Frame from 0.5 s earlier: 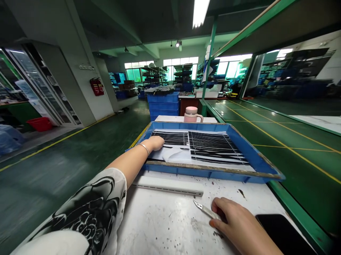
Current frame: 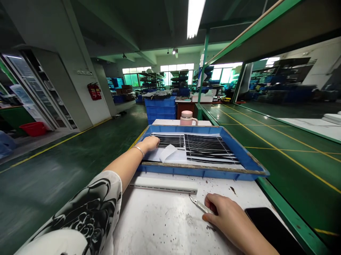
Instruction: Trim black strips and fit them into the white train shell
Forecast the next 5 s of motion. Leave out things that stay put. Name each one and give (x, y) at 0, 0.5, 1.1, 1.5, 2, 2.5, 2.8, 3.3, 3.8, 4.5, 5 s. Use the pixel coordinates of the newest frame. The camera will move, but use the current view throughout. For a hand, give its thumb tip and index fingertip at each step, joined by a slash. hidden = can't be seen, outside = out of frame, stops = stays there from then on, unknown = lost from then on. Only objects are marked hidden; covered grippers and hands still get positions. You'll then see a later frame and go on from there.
thin black strip: hidden (177, 139) (178, 195) (173, 214) (169, 234) (160, 246) (160, 250) outside outside outside outside
silver craft knife with black end: (204, 208) (204, 208) (204, 208) (204, 208) (204, 208) (204, 208) (204, 208) (204, 208) (204, 208) outside outside
left hand: (160, 147)/(159, 144) (152, 147)/(153, 147) (141, 204)/(150, 185) (118, 225)/(124, 204) (114, 249)/(118, 228) outside/(107, 237) (104, 252)/(110, 234) (71, 250)/(88, 242) outside outside outside
right hand: (204, 211)/(211, 212) (201, 200)/(204, 188) (173, 189)/(170, 191) (196, 202)/(193, 203) (190, 221)/(188, 216) (191, 236)/(188, 231) (192, 242)/(190, 238) outside outside/(202, 238) outside outside

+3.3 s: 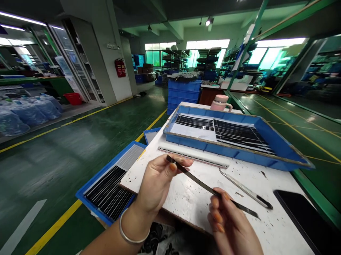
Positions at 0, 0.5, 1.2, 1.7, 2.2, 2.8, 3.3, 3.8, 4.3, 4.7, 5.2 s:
thin black strip: (208, 188) (147, 209) (174, 216) (187, 219) stops
silver craft knife with black end: (246, 190) (246, 190) (215, 194) (201, 212) (197, 208) (198, 210) (199, 209) stops
left hand: (178, 160)/(183, 160) (160, 183)/(162, 189) (186, 219)/(188, 231) (187, 216)/(186, 232) (187, 215)/(183, 239) stops
right hand: (222, 194)/(211, 194) (244, 201)/(239, 192) (225, 220)/(215, 199) outside/(198, 219) (207, 249)/(195, 216) (210, 249)/(196, 216) (215, 244)/(195, 214) (214, 247)/(196, 215) (215, 247)/(196, 214) (216, 242)/(196, 214) (216, 245)/(195, 215)

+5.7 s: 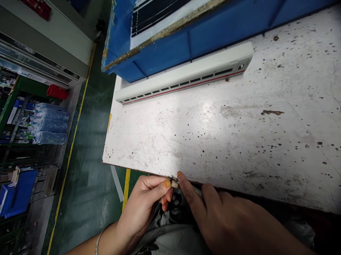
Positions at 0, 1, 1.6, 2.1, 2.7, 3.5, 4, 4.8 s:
thin black strip: (172, 179) (172, 180) (172, 180) (172, 180) (171, 180) (149, 217) (141, 235) (143, 223)
left hand: (173, 180)/(170, 202) (173, 180)/(170, 203) (174, 180)/(170, 203) (173, 180)/(171, 203) (173, 180)/(170, 202) (166, 181)/(172, 196) (166, 181)/(170, 194) (167, 180)/(156, 198)
right hand: (216, 210)/(184, 177) (209, 204)/(182, 177) (213, 205)/(181, 176) (213, 205)/(181, 177) (210, 207)/(181, 178) (214, 212)/(182, 172) (216, 213)/(176, 179) (209, 207)/(176, 176)

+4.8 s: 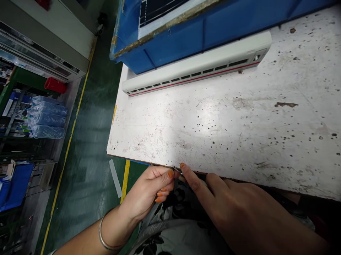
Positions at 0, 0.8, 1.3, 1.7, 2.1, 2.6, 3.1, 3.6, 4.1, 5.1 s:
thin black strip: (153, 211) (153, 208) (153, 208) (153, 209) (153, 209) (153, 209) (153, 208) (145, 218) (148, 217) (151, 211)
silver craft knife with black end: (181, 172) (180, 171) (180, 171) (180, 171) (180, 170) (179, 171) (180, 170) (182, 170) (184, 169) (174, 171)
left hand: (176, 170)/(164, 188) (176, 169)/(161, 186) (176, 169)/(161, 186) (176, 169)/(161, 187) (176, 169)/(163, 187) (175, 169)/(162, 188) (175, 170)/(170, 188) (166, 170)/(176, 182) (166, 169)/(176, 182) (172, 170)/(159, 186)
right hand: (220, 197)/(186, 166) (216, 195)/(186, 165) (211, 193)/(184, 165) (216, 195)/(185, 166) (214, 195)/(185, 165) (216, 197)/(184, 166) (212, 197)/(184, 166) unknown

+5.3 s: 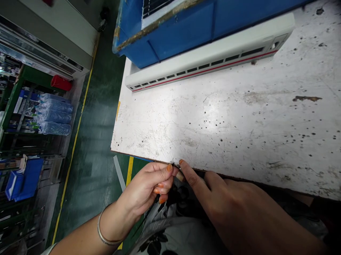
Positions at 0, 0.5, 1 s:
right hand: (213, 198)/(183, 164) (212, 195)/(183, 163) (209, 184)/(183, 161)

